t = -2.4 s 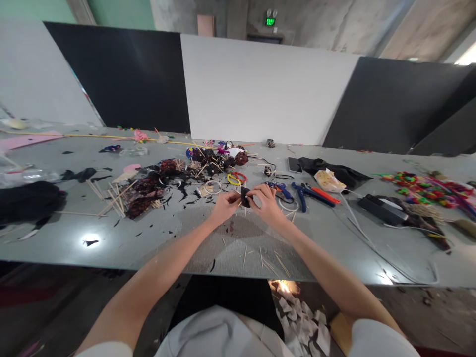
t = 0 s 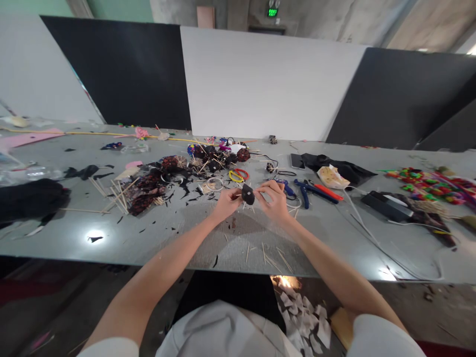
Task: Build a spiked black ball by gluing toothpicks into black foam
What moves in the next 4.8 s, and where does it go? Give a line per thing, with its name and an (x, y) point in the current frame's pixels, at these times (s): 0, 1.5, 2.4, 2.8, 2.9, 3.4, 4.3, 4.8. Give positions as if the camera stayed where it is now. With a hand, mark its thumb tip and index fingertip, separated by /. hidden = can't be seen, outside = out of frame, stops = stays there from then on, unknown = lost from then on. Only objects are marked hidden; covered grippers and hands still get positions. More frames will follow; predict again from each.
blue hot glue gun: (286, 186) (285, 173) (268, 178) stops
right hand: (256, 191)/(254, 194) (284, 178)/(291, 174) (269, 186)/(271, 178) (268, 187)/(269, 180) (268, 187)/(269, 181) (269, 186)/(269, 181) stops

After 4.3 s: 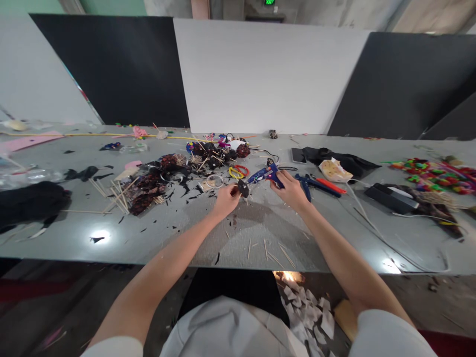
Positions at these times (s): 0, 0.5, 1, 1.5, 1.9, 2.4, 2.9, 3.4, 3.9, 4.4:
black foam ball with toothpicks: (242, 187) (243, 188) (242, 187) (242, 186) (247, 189) (248, 193) (251, 198) stops
blue hot glue gun: (267, 174) (266, 174) (267, 173) (281, 164) (283, 179) stops
left hand: (241, 191)/(242, 195) (241, 190)/(242, 195) (240, 190)/(241, 194) (240, 189)/(240, 192) (244, 193)/(243, 195) (242, 198)/(242, 202) (244, 201)/(248, 205) stops
right hand: (272, 182)/(269, 176) (272, 182)/(269, 176) (272, 182)/(270, 175) (280, 173)/(284, 173) (280, 174)/(288, 169) (259, 189)/(257, 189) (258, 194)/(255, 196) (259, 196)/(256, 198) stops

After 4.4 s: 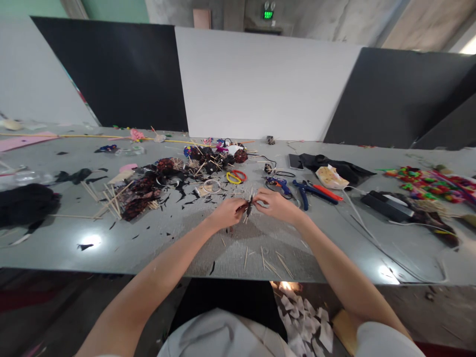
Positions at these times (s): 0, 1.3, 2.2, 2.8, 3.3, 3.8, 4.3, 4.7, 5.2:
right hand: (256, 204)/(253, 206) (253, 204)/(251, 207) (255, 204)/(250, 208) (260, 205)/(250, 206) (263, 205)/(250, 205) (260, 207)/(251, 205) (258, 204)/(249, 200) (260, 197)/(251, 193) (257, 201)/(250, 200)

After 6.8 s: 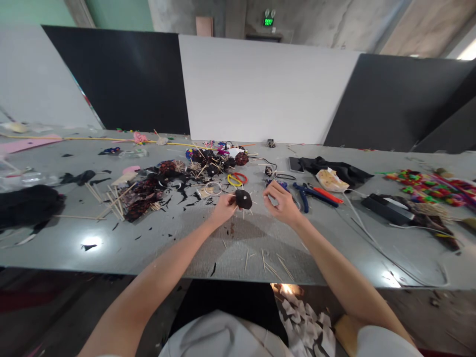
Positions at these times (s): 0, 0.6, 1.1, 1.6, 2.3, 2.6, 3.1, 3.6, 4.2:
right hand: (266, 196)/(266, 201) (256, 198)/(252, 198) (251, 200)/(250, 202) (283, 178)/(281, 181) (251, 205)/(250, 203) stops

